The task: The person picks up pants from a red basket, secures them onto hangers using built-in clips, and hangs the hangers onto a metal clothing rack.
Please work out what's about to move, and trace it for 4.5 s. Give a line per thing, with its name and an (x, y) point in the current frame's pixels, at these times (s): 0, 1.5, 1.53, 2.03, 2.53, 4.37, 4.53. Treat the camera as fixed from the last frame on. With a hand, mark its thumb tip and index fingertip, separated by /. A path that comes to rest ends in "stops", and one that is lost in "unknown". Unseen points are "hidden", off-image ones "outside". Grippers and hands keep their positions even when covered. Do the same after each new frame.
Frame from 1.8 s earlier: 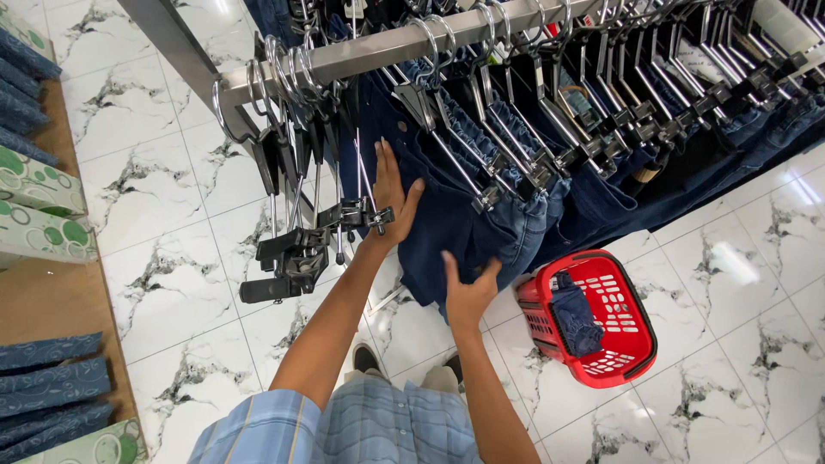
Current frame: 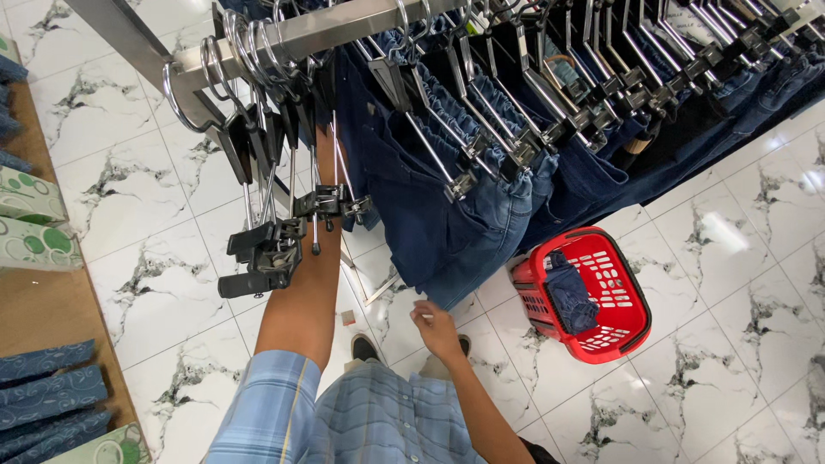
dark navy pants: (406, 200) (435, 213) (436, 215) (430, 239) (408, 253) stops
left hand: (337, 135)/(329, 120) (409, 266)/(399, 255) (408, 267)/(400, 259) (404, 289)/(400, 289) (359, 244)/(357, 235) (389, 251)/(377, 238) (397, 261)/(385, 246)
right hand: (411, 312)/(415, 302) (442, 259)/(450, 282) (441, 261)/(449, 283) (415, 290)/(423, 304) (400, 291)/(395, 272) (390, 300)/(389, 296) (395, 297)/(391, 291)

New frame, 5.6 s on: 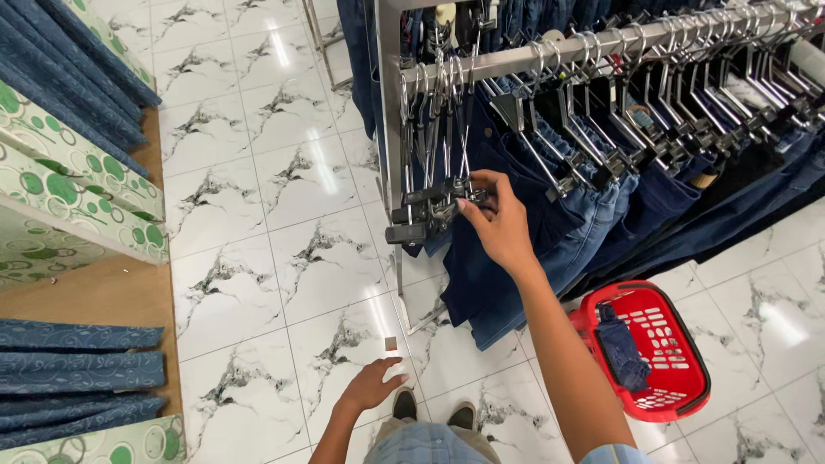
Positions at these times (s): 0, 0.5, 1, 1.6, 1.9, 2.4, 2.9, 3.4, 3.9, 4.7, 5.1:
metal hanger with black clips: (465, 142) (474, 131) (492, 117) (499, 118) (504, 117) (509, 119) (530, 180) (611, 338) (712, 462) (804, 382) outside
left hand: (406, 374)/(402, 360) (403, 394)/(397, 377) (420, 378)/(417, 363) (440, 351)/(441, 341) (433, 352)/(435, 344) (417, 353)/(421, 350) (421, 355)/(426, 353) (497, 334)/(505, 344) (667, 378)/(664, 394) (760, 319)/(758, 329) (748, 315)/(750, 326)
right hand: (461, 202)/(472, 178) (464, 160)/(478, 177) (476, 155)/(487, 176) (486, 152)/(486, 162) (492, 158)/(493, 168) (509, 161)/(497, 153) (543, 235)/(531, 220) (654, 396)/(636, 373) outside outside outside

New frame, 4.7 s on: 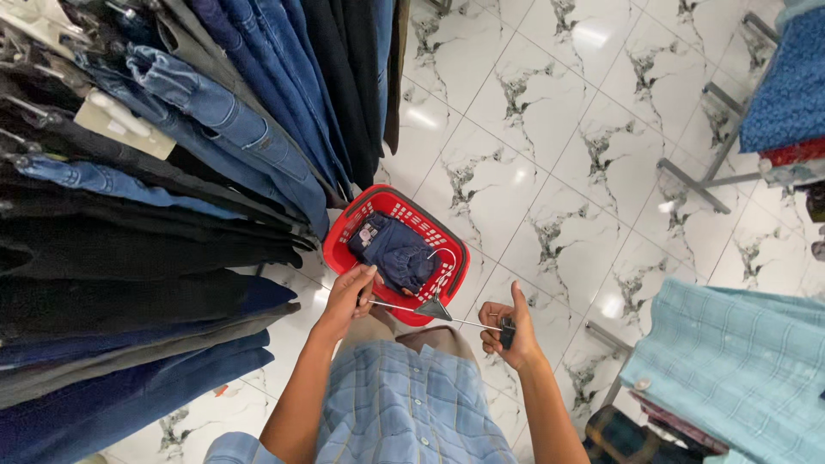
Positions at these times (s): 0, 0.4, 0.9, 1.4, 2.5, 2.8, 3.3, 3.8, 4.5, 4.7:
metal hanger with black clips: (432, 311) (452, 259) (484, 281) (432, 243) (410, 233) (451, 209) (425, 189) (428, 192) (447, 179) (453, 182)
blue elastic-waist jeans: (401, 255) (401, 255) (401, 255) (401, 255) (409, 264) (416, 263) (413, 261) (418, 260) (419, 243) (419, 245)
left hand: (373, 269)/(380, 278) (383, 248)/(391, 258) (426, 293)/(435, 295) (425, 288)/(415, 286) (397, 272)/(385, 265) (401, 286)/(388, 277) (391, 288)/(376, 284) (401, 294)/(390, 286) (381, 253)/(381, 259) (381, 255)/(381, 257)
right hand: (518, 281)/(481, 322) (501, 217)/(483, 244) (520, 267)/(511, 277) (454, 273)/(442, 253) (431, 259)/(433, 258) (432, 248)/(436, 229) (426, 221)/(429, 217) (444, 203)/(444, 202) (450, 204)/(450, 182) (461, 213)/(466, 182)

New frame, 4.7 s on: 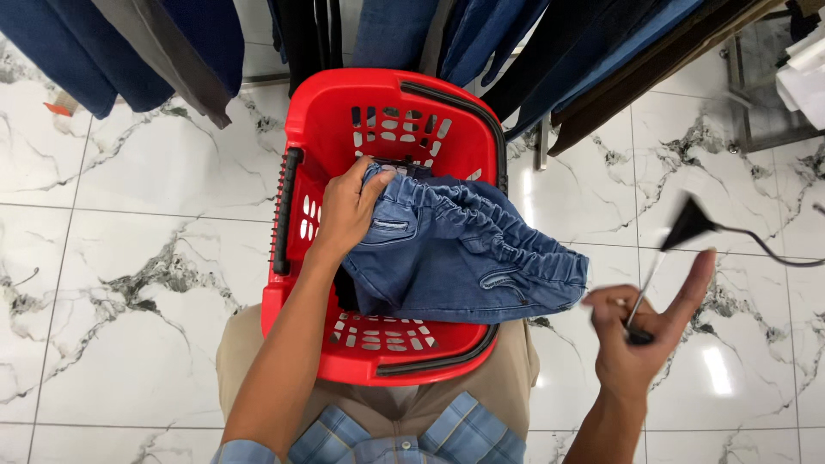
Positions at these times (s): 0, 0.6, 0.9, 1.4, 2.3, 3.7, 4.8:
metal hanger with black clips: (683, 226) (480, 249) (487, 225) (499, 243) (471, 226) (489, 218) (421, 181)
blue elastic-waist jeans: (451, 254) (436, 264) (444, 266) (434, 279) (418, 280) (430, 274) (414, 247)
left hand: (389, 174)/(383, 187) (410, 213)/(409, 180) (412, 212)/(403, 182) (409, 216)/(401, 193) (410, 244)/(398, 218) (409, 233)/(393, 202) (326, 196)/(313, 180)
right hand: (598, 298)/(708, 257) (562, 293)/(526, 259) (582, 230)/(608, 230) (380, 222)/(382, 188) (395, 232)/(400, 193) (382, 220)/(386, 191) (537, 200)/(521, 203)

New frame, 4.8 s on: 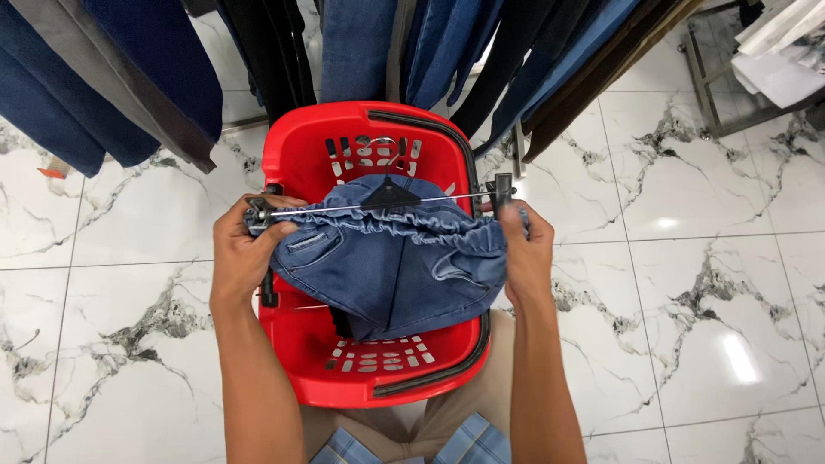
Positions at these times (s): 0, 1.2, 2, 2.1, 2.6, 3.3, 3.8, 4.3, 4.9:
metal hanger with black clips: (388, 198) (364, 180) (393, 183) (393, 186) (378, 191) (374, 188) (371, 191) (371, 197) (375, 214)
blue elastic-waist jeans: (389, 262) (366, 231) (408, 241) (408, 242) (402, 247) (400, 245) (398, 249) (397, 253) (395, 258)
left hand: (300, 223)/(286, 209) (469, 187)/(467, 154) (467, 176)/(461, 148) (469, 185)/(460, 150) (463, 193)/(460, 164) (454, 189)/(451, 166) (455, 191)/(452, 166) (453, 192)/(452, 169) (450, 235)/(445, 209)
right hand: (500, 204)/(487, 208) (453, 208)/(458, 198) (463, 212)/(462, 203) (464, 217)/(462, 205) (465, 218)/(459, 208) (463, 210)/(464, 206) (463, 211)/(467, 204) (464, 206)/(472, 197) (451, 197)/(448, 201)

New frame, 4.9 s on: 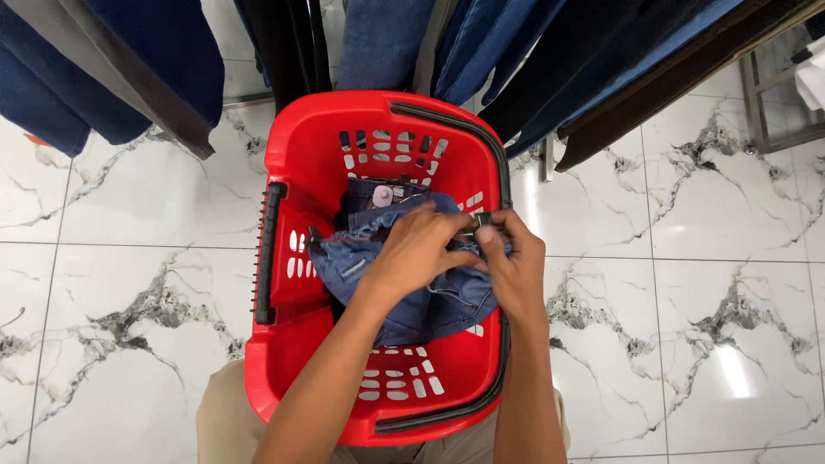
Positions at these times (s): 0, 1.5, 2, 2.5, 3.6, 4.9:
left hand: (478, 265)/(473, 233) (465, 214)/(478, 163) (469, 225)/(487, 182) (460, 234)/(476, 186) (460, 198)/(476, 197) (430, 253)/(439, 233)
right hand: (483, 224)/(478, 225) (497, 216)/(484, 224) (502, 221)/(496, 233) (489, 219)/(484, 225) (483, 220)/(479, 232) (447, 236)/(471, 209)

